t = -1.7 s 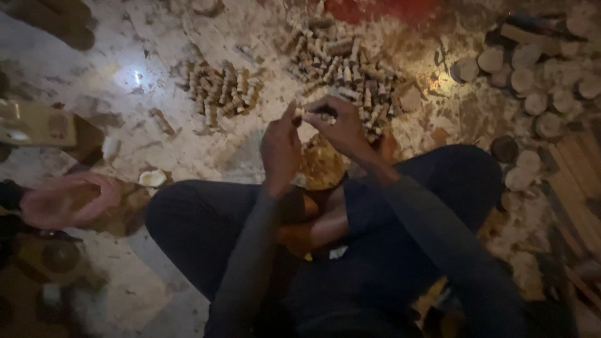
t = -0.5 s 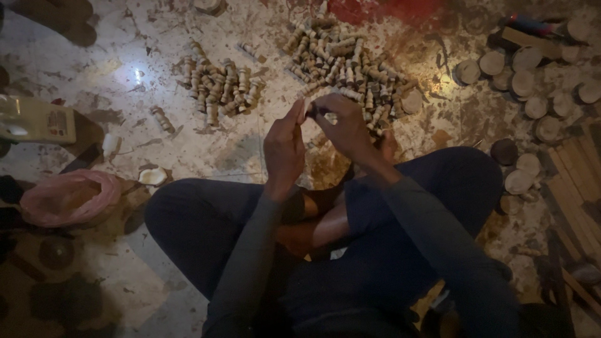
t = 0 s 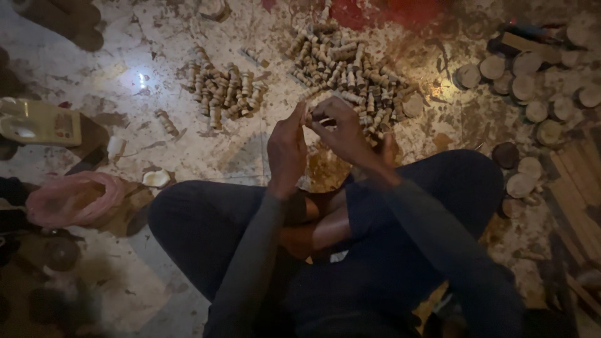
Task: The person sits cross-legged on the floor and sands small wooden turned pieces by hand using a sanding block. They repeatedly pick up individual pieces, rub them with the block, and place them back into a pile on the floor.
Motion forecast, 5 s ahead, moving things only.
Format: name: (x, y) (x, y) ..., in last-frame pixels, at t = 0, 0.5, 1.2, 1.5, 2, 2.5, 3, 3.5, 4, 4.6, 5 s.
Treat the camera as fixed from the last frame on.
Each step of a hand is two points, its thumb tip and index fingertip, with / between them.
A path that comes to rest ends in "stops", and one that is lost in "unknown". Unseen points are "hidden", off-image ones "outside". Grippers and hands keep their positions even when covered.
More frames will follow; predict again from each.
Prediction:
folded brown sandpaper: (302, 113) (304, 114) (298, 116) (299, 116) (298, 114) (299, 115) (301, 116) (296, 117) (289, 123) (291, 117) (223, 112)
small turned wooden piece: (316, 119) (319, 118) (311, 111) (311, 109) (317, 114) (317, 117) (320, 109) (310, 116) (304, 112) hidden hidden
left hand: (299, 124)/(303, 101) (298, 125)/(301, 104) (297, 120)/(295, 105) (291, 121)/(293, 104) (294, 124)/(300, 105) (295, 125)/(302, 107) (292, 129)/(304, 108) (292, 117)/(300, 100) (281, 119)/(289, 107) (289, 121)/(294, 99) (210, 119)/(206, 96)
right hand: (312, 122)/(316, 116) (312, 119)/(315, 111) (315, 113)/(317, 105) (315, 113)/(317, 104) (313, 114)/(318, 111) (312, 118)/(318, 116) (322, 109)/(327, 106) (309, 118)/(315, 111) (312, 117)/(317, 109) (323, 117)/(327, 109) (301, 115)/(293, 95)

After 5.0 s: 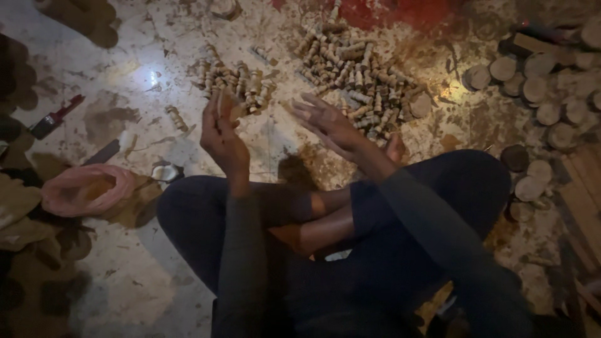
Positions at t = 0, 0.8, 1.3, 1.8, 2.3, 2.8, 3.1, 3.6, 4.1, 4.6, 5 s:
folded brown sandpaper: (231, 109) (258, 114) (281, 128) (286, 131) (289, 130) (293, 119) (302, 111) (305, 111) (304, 113) (318, 116) (316, 116)
small turned wooden piece: hidden hidden hidden (315, 94) (317, 87) (324, 101) (335, 109) (321, 118) (320, 117) (328, 114) (324, 118)
left hand: (219, 116)/(215, 93) (249, 109)/(251, 95) (282, 119)/(282, 110) (283, 130)/(286, 118) (282, 132)/(284, 118) (285, 121)/(288, 109) (297, 114)/(296, 103) (301, 116)/(300, 106) (299, 120)/(297, 107) (309, 134)/(316, 102) (311, 133)/(316, 103)
right hand: (308, 113)/(301, 93) (327, 112)/(309, 84) (324, 101)/(316, 93) (308, 93)/(311, 89) (308, 89)/(312, 87) (320, 104)/(322, 96) (337, 119)/(338, 111) (323, 121)/(326, 115) (324, 120)/(325, 120) (327, 116)/(328, 119) (319, 119)/(321, 101)

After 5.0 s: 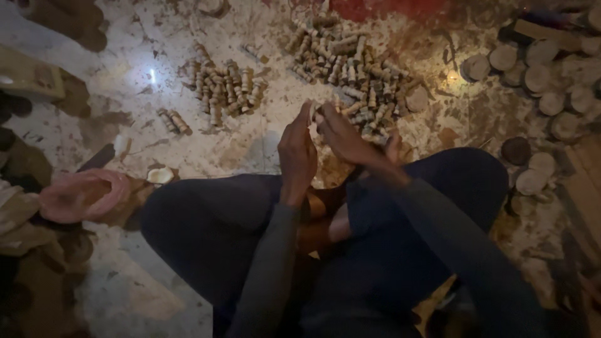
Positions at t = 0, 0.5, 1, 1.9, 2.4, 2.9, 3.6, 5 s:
folded brown sandpaper: (309, 114) (306, 114) (297, 116) (294, 118) (292, 115) (298, 115) (300, 118) (308, 117)
small turned wooden piece: (318, 115) (318, 115) (308, 116) (306, 119) (307, 109) (308, 117) (310, 113) (315, 120)
left hand: (305, 131)/(308, 101) (303, 134)/(303, 104) (293, 121)/(295, 103) (291, 123)/(290, 107) (289, 122)/(290, 108) (289, 121)/(296, 106) (292, 122)/(299, 108) (297, 137)/(302, 108)
right hand: (313, 116)/(315, 97) (318, 116)/(313, 108) (311, 118)/(303, 116) (309, 123)/(308, 113) (312, 125)/(318, 116) (309, 121)/(315, 118) (310, 122)/(310, 121) (313, 127)/(317, 123)

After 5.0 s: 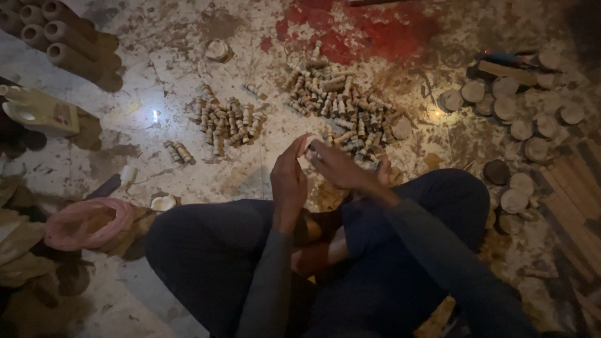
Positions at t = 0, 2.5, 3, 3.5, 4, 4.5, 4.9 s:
folded brown sandpaper: (304, 146) (308, 144) (298, 147) (287, 151) (307, 149) (307, 144) (304, 142)
left hand: (294, 164)/(299, 137) (224, 171)/(219, 162) (231, 175)/(224, 164) (281, 152)/(283, 139) (298, 155)/(302, 143) (298, 151)/(303, 137) (297, 149)/(300, 135)

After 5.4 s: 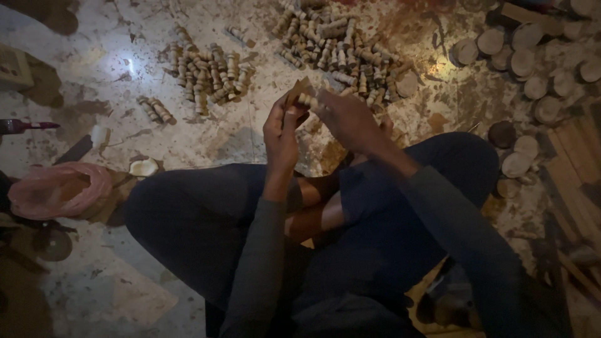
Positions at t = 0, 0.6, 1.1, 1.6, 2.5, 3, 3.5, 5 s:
folded brown sandpaper: (300, 97) (302, 98) (301, 101) (307, 103) (315, 100) (310, 101) (312, 101) (301, 103)
small turned wooden piece: (309, 101) (312, 100) (313, 112) (315, 108) (324, 96) (321, 99) (322, 101) (318, 93)
left hand: (291, 106)/(296, 89) (296, 106)/(297, 89) (294, 116)/(299, 92) (297, 122)/(307, 94) (302, 118)/(313, 89) (299, 116)/(309, 89) (302, 126)/(310, 89) (295, 106)/(298, 90)
right hand: (319, 107)/(323, 102) (313, 110)/(320, 104) (316, 115)/(318, 106) (317, 118)/(317, 114) (325, 105)/(326, 99) (321, 110)/(323, 105) (318, 111)/(319, 103) (320, 105)/(325, 97)

